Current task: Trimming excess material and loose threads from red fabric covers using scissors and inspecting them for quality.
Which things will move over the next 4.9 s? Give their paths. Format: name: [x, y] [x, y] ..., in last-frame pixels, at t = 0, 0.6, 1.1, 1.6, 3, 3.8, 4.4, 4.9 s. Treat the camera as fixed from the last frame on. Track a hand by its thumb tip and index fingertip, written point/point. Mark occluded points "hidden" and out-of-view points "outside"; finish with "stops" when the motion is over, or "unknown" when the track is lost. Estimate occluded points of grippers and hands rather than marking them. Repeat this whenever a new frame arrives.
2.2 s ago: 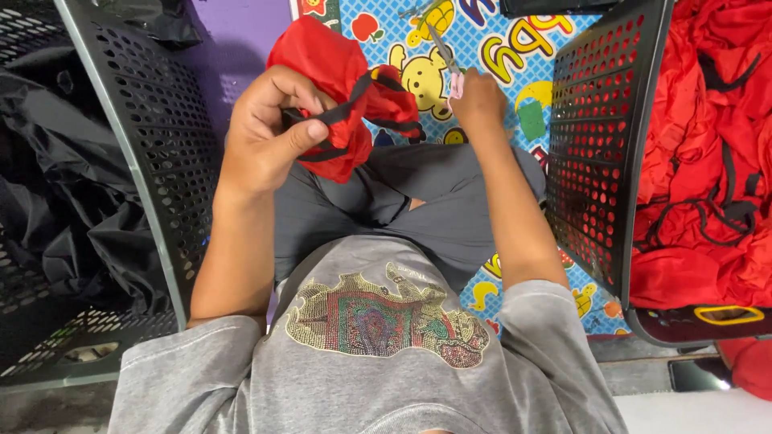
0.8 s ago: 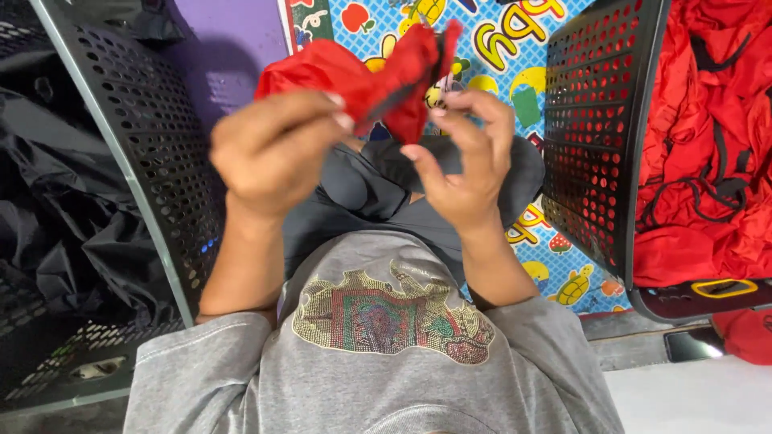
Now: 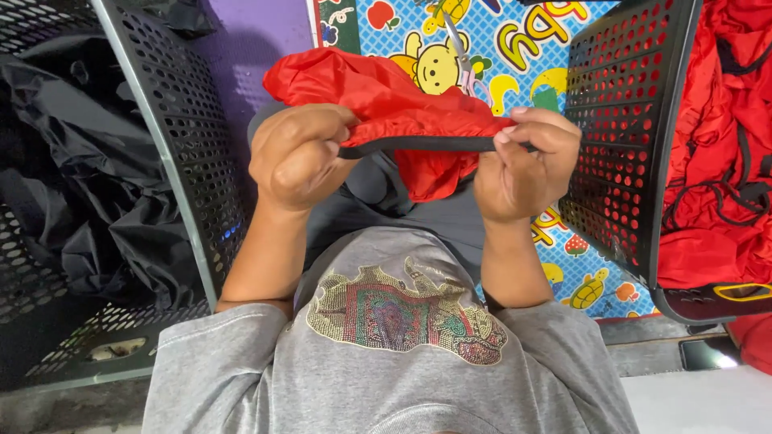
red fabric cover with black trim: [392, 117] [402, 136] [399, 135] [373, 123] [420, 88] [382, 77] [377, 74] [343, 49]
pink-handled scissors: [463, 63] [463, 63] [463, 63] [463, 63] [463, 63] [463, 63] [463, 63] [441, 47]
left hand: [348, 114]/[331, 153] [358, 125]/[354, 164] [375, 136]/[363, 163] [388, 161]/[345, 162] [411, 134]/[410, 110] [401, 129]/[387, 105] [364, 103]/[345, 53] [354, 96]/[320, 59]
right hand: [503, 117]/[491, 130] [495, 122]/[483, 140] [487, 124]/[480, 145] [397, 173]/[401, 155] [420, 125]/[422, 120] [412, 116]/[421, 110] [481, 113]/[494, 100] [467, 93]/[481, 81]

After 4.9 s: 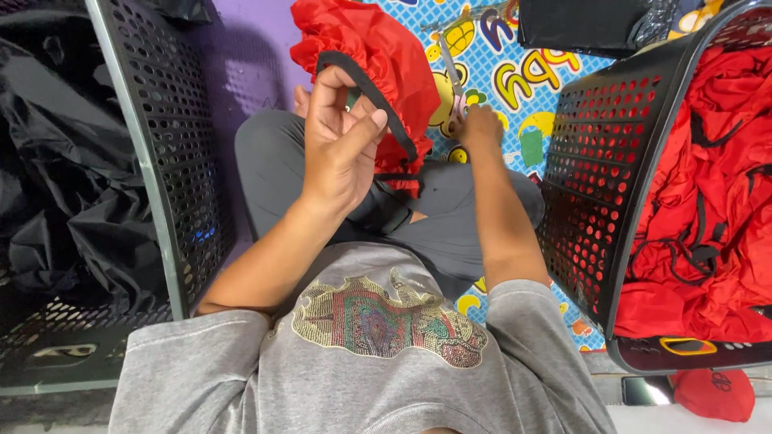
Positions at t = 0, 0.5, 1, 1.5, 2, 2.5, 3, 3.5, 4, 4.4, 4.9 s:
red fabric cover with black trim: [380, 78] [401, 84] [367, 79] [350, 95] [349, 91] [353, 93] [353, 94] [351, 94] [340, 91] [341, 95] [336, 98]
pink-handled scissors: [456, 87] [476, 95] [419, 239] [364, 287] [377, 292] [407, 274] [380, 291] [378, 287] [363, 292] [354, 293] [388, 270]
left hand: [381, 122]/[356, 83] [376, 113]/[374, 69] [376, 129]/[361, 102] [375, 127]/[361, 119] [376, 137]/[363, 123] [374, 135]/[363, 120] [375, 136]/[365, 120] [374, 136]/[363, 123] [383, 142]/[374, 129] [389, 148]/[380, 136] [381, 146]/[374, 133]
right hand: [457, 126]/[472, 117] [470, 120]/[474, 135] [477, 218]/[501, 196] [477, 217]/[488, 199] [486, 220]/[496, 206] [483, 238]/[499, 231] [482, 228]/[490, 212] [492, 222]/[495, 209] [485, 227]/[491, 206] [484, 223]/[490, 208] [485, 228]/[500, 225]

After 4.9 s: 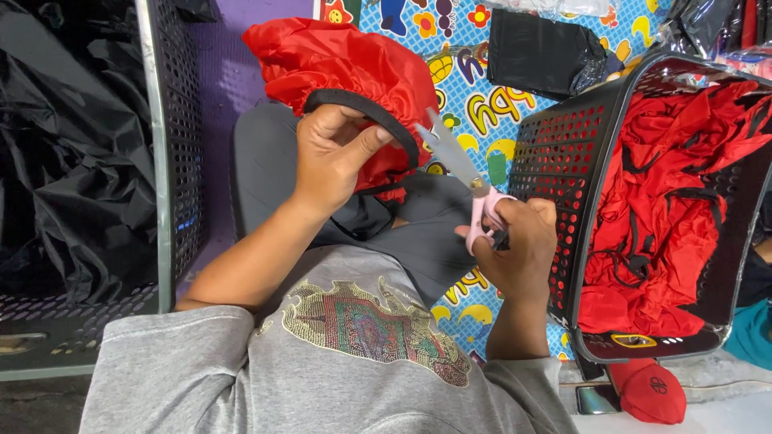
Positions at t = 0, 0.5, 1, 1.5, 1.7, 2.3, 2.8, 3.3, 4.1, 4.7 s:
red fabric cover with black trim: [358, 81] [359, 80] [360, 81] [360, 79] [357, 80] [362, 80] [357, 78] [360, 83] [357, 79] [375, 93]
pink-handled scissors: [475, 181] [455, 183] [455, 181] [456, 179] [455, 179] [465, 181] [455, 182] [470, 183] [454, 179] [453, 185]
left hand: [394, 131]/[389, 118] [391, 133]/[389, 119] [391, 130]/[390, 117] [394, 131]/[390, 119] [395, 132]/[389, 123] [390, 126]/[386, 116] [388, 129]/[386, 116] [386, 121]/[384, 109] [387, 126]/[384, 113] [379, 114]/[376, 101]
right hand: [473, 222]/[489, 217] [463, 221]/[471, 205] [464, 219]/[475, 201] [467, 216]/[476, 199] [464, 219]/[474, 203] [467, 226]/[479, 213] [462, 221]/[469, 207] [467, 223]/[482, 212] [467, 214]/[471, 207] [460, 223]/[468, 207]

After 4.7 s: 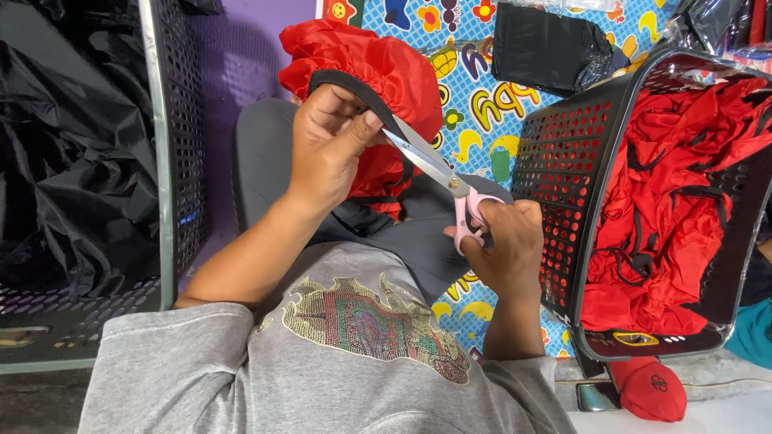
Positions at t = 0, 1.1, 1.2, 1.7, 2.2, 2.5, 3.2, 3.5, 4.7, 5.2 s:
red fabric cover with black trim: [374, 90] [369, 82] [370, 80] [384, 93] [393, 72] [403, 73] [430, 96] [446, 105] [457, 128] [455, 118]
pink-handled scissors: [454, 183] [457, 177] [487, 165] [463, 104] [454, 105] [532, 103] stops
left hand: [378, 112]/[375, 99] [379, 110]/[378, 101] [374, 118]/[374, 98] [321, 54]/[340, 58] [340, 52]/[347, 26] [340, 56]/[353, 46] [330, 86]/[332, 81] [367, 134]/[361, 145] [346, 99]/[369, 88] [324, 81]/[342, 61]
right hand: [460, 221]/[469, 205] [469, 212]/[473, 201] [474, 213]/[493, 203] [451, 134]/[466, 129] [445, 139]/[456, 129] [472, 129]/[457, 137] [490, 127]/[484, 126] [498, 135]/[492, 129] [508, 166]/[523, 149] [525, 167]/[524, 134]

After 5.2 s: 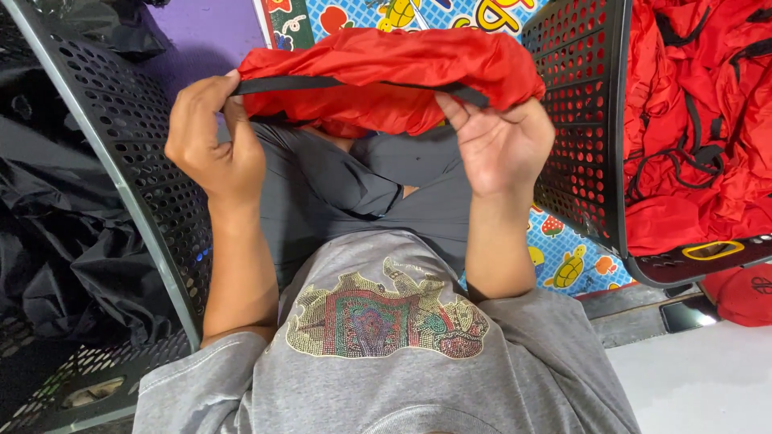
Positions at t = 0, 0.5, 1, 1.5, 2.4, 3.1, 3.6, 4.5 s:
red fabric cover with black trim: [388, 78] [403, 75] [402, 89] [390, 113] [368, 159] [388, 93] [345, 99] [323, 71]
left hand: [235, 99]/[234, 73] [274, 99]/[262, 91] [236, 96]/[232, 87] [309, 103]/[298, 90] [281, 114]/[290, 122] [276, 93]/[273, 90] [399, 141]/[403, 147] [291, 84]/[320, 83]
right hand: [504, 99]/[487, 60] [517, 80]/[502, 69] [571, 93]/[564, 91] [427, 145]/[444, 130] [410, 130]/[401, 114] [495, 91]/[483, 76] [421, 115]/[425, 130] [380, 172]/[367, 175]

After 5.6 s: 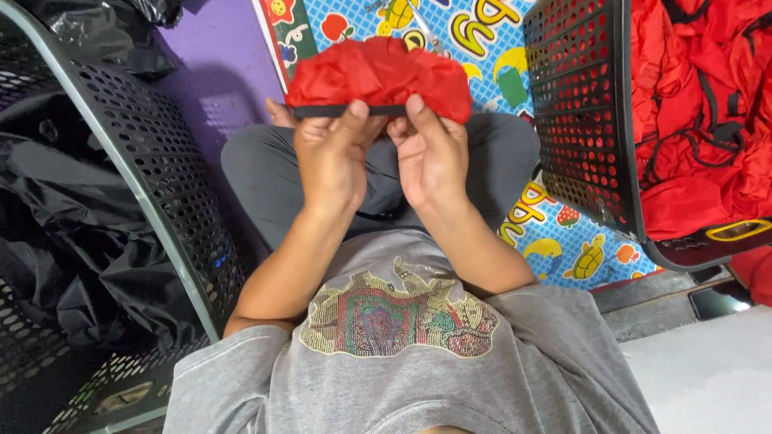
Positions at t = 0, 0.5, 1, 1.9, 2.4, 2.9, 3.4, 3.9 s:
red fabric cover with black trim: [379, 80] [371, 71] [376, 76] [344, 91] [321, 83] [347, 94] [358, 96] [367, 96]
left hand: [357, 109]/[351, 95] [291, 89]/[290, 75] [264, 90]/[270, 73] [361, 126]/[358, 111] [314, 117]/[322, 108] [377, 140]/[350, 112] [366, 140]/[359, 120] [366, 141]/[358, 126]
right hand: [415, 89]/[422, 117] [503, 76]/[473, 72] [536, 79]/[510, 81] [421, 107]/[387, 129] [381, 120]/[384, 110] [407, 114]/[406, 110] [382, 145]/[389, 128] [403, 115]/[405, 119]

